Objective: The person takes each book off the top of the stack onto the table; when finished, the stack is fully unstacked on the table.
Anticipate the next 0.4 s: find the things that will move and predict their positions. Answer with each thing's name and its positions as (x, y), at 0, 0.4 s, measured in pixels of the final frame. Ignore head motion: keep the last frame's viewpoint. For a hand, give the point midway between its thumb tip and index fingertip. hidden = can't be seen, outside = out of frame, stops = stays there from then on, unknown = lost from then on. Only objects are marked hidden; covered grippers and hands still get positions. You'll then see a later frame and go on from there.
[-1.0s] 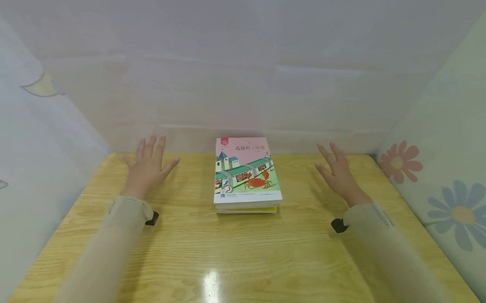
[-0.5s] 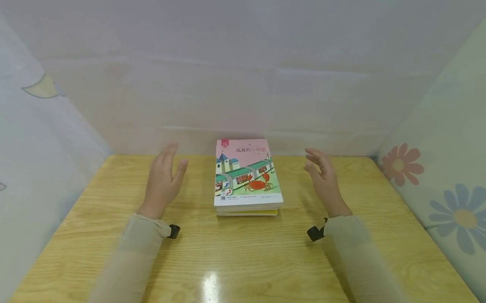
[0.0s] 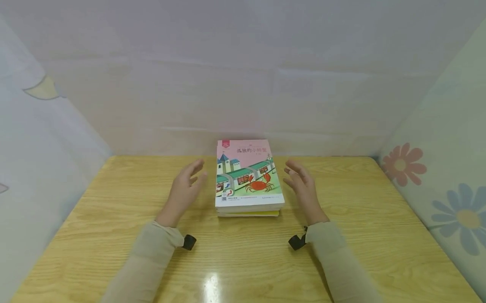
left hand: (199, 165) (208, 173)
right hand: (283, 165) (271, 171)

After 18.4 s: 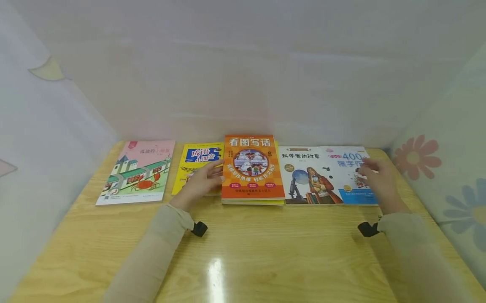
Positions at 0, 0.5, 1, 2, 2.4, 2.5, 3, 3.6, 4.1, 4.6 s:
orange book: (251, 166) (251, 166) (251, 166) (240, 171) (234, 172) (231, 174) (200, 181) (151, 219) (113, 259) (96, 267)
left hand: (219, 168) (220, 167) (221, 168) (210, 172) (202, 173) (198, 175) (164, 184) (108, 222) (66, 262) (48, 272)
right hand: (355, 163) (294, 175) (277, 173) (273, 176) stops

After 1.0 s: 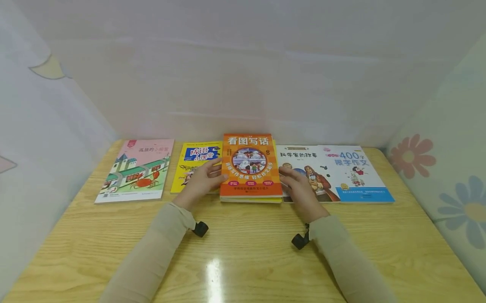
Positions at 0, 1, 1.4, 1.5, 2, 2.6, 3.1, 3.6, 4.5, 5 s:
orange book: (250, 165) (238, 169) (233, 170) (229, 172) (199, 178) (149, 217) (110, 258) (92, 267) (91, 257) (91, 257)
left hand: (219, 166) (208, 170) (201, 172) (197, 173) (163, 181) (108, 219) (65, 259) (47, 269) unknown

